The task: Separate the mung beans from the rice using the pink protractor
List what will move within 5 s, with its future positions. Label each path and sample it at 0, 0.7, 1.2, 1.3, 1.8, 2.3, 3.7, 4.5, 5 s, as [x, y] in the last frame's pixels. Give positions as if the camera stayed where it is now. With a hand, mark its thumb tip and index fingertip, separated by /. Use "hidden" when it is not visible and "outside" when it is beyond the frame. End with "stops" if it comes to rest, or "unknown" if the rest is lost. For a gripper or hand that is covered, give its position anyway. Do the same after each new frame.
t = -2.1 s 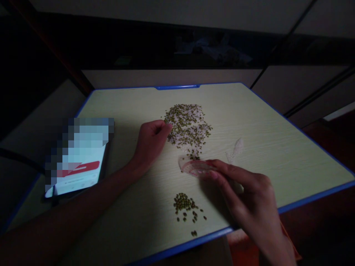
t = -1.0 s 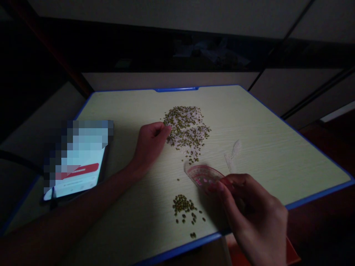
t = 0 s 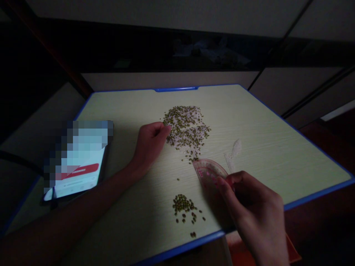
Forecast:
pink transparent protractor: [211, 174] [218, 173] [213, 174] [211, 173] [216, 174] [220, 171] [212, 170] [216, 172] [219, 171]
right hand: [218, 182]/[222, 195] [225, 183]/[229, 196] [221, 183]/[223, 195] [218, 181]/[220, 193] [223, 182]/[227, 196] [229, 181]/[229, 192] [219, 178]/[223, 189] [226, 181]/[228, 193] [226, 180]/[228, 192]

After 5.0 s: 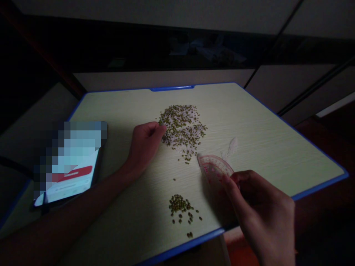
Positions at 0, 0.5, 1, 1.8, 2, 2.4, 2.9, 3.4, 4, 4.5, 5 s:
pink transparent protractor: [215, 170] [222, 163] [238, 153] [217, 151] [216, 150] [214, 151] [220, 152] [212, 150] [210, 149] [225, 152] [264, 142]
right hand: [222, 179]/[224, 191] [231, 169]/[233, 179] [249, 157]/[250, 165] [224, 155]/[224, 161] [222, 154]/[223, 160] [219, 154]/[220, 161] [223, 155]/[229, 157] [213, 153]/[218, 155] [211, 150]/[216, 153] [226, 153]/[233, 155] [270, 139]/[280, 141]

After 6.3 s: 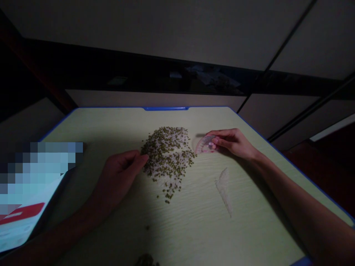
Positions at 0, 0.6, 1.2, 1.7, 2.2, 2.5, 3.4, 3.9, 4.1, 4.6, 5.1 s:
pink transparent protractor: [206, 146] [207, 149] [207, 149] [205, 147] [206, 146] [206, 147] [205, 151] stops
right hand: [211, 140]/[205, 137] [212, 144]/[206, 141] [211, 145]/[204, 142] [211, 143]/[204, 139] [209, 141]/[203, 138] [210, 144]/[203, 140] [209, 147]/[203, 143] stops

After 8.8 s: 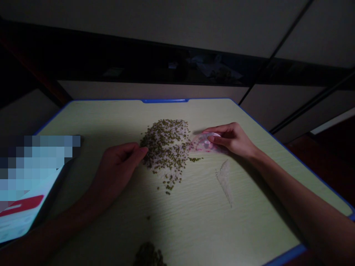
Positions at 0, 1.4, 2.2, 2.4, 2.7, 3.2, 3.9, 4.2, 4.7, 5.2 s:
pink transparent protractor: [203, 143] [202, 146] [202, 148] [201, 150] [201, 149] [199, 150] [198, 152] [198, 152] [197, 155] [196, 157]
small group of mung beans: [195, 160] [195, 160] [195, 161] [195, 162] [195, 163] [195, 164] [195, 164] [195, 164] [195, 167] [195, 169]
right hand: [207, 140]/[200, 135] [207, 143]/[199, 137] [205, 145]/[199, 140] [205, 146]/[198, 142] [205, 146]/[198, 141] [204, 148]/[196, 142] [204, 149]/[196, 143] [203, 149]/[194, 143] [202, 150]/[194, 146] [199, 152]/[192, 149]

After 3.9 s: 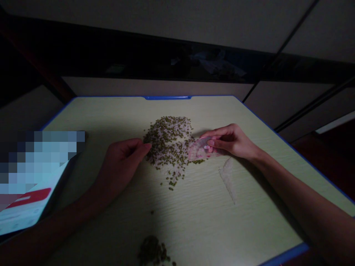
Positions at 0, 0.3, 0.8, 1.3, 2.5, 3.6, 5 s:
pink transparent protractor: [201, 149] [201, 149] [200, 152] [199, 154] [200, 161] [198, 162] [194, 165]
small group of mung beans: [198, 161] [198, 161] [198, 163] [198, 166] [201, 174] [201, 175] [200, 176]
right hand: [207, 146]/[199, 140] [206, 146]/[197, 139] [205, 147]/[197, 143] [202, 149]/[195, 146] [204, 154]/[194, 152] [203, 154]/[192, 151] [200, 158]/[188, 156]

